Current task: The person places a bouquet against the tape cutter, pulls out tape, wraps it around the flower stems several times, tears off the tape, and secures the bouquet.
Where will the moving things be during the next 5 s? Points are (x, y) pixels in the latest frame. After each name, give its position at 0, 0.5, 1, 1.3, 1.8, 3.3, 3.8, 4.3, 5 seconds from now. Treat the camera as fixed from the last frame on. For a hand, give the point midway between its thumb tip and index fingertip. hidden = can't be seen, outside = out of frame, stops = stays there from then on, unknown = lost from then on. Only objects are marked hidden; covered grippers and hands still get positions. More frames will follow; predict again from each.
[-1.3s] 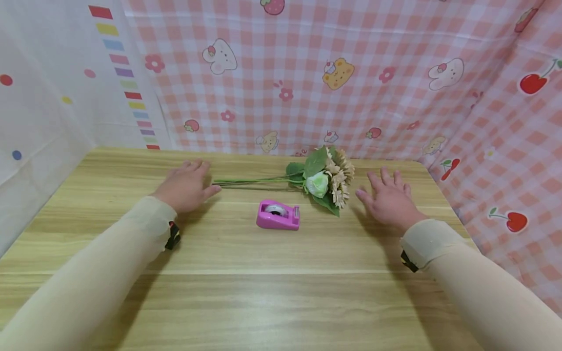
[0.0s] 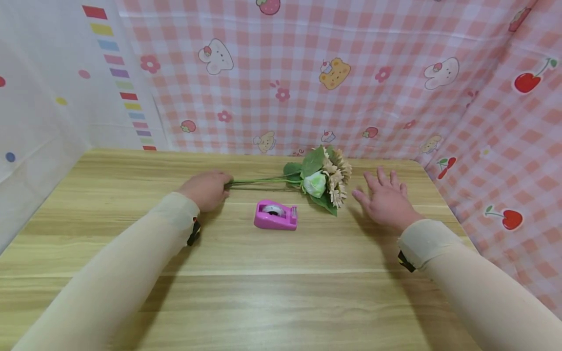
artificial flower bouquet: (303, 180) (304, 181) (304, 181) (305, 181) (305, 180) (311, 167) (327, 173) (341, 198) (343, 209)
left hand: (232, 185) (232, 190) (231, 191) (229, 190) (231, 193) (246, 191) (264, 209) (275, 231) (282, 250)

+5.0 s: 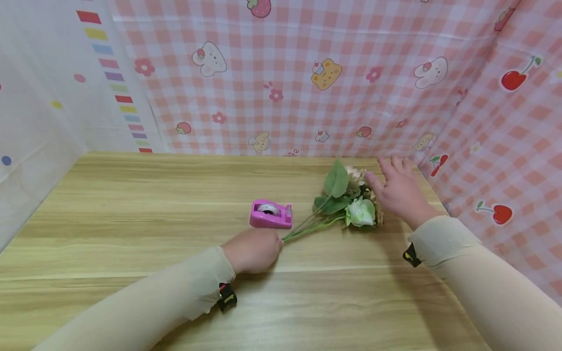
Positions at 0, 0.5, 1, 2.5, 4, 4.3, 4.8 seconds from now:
artificial flower bouquet: (337, 208) (331, 203) (325, 200) (336, 192) (335, 192) (335, 191) (333, 188)
right hand: (366, 164) (344, 170) (325, 175) (281, 212) stops

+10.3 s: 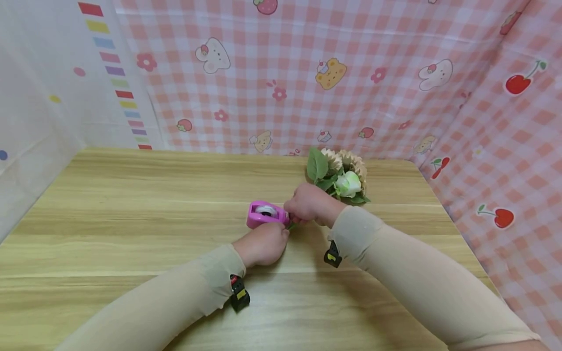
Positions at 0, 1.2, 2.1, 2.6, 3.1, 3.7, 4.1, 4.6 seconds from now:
artificial flower bouquet: (329, 183) (316, 179) (310, 174) stops
right hand: (288, 211) (290, 212) (291, 216) (293, 216) (297, 217) (298, 219) stops

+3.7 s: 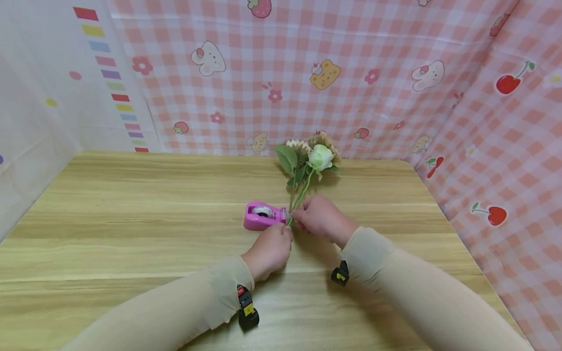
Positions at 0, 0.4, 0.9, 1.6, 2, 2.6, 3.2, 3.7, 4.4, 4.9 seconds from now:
artificial flower bouquet: (304, 173) (304, 173) (305, 173) (305, 171) (305, 170) (309, 167) (310, 165) (313, 161) (310, 156) (306, 156)
left hand: (289, 231) (289, 232) (290, 232) (290, 231) (290, 233) (290, 233) (280, 226) (266, 211) stops
right hand: (294, 219) (294, 220) (297, 221) (285, 214) (287, 211) (285, 212) (286, 209) (287, 208) stops

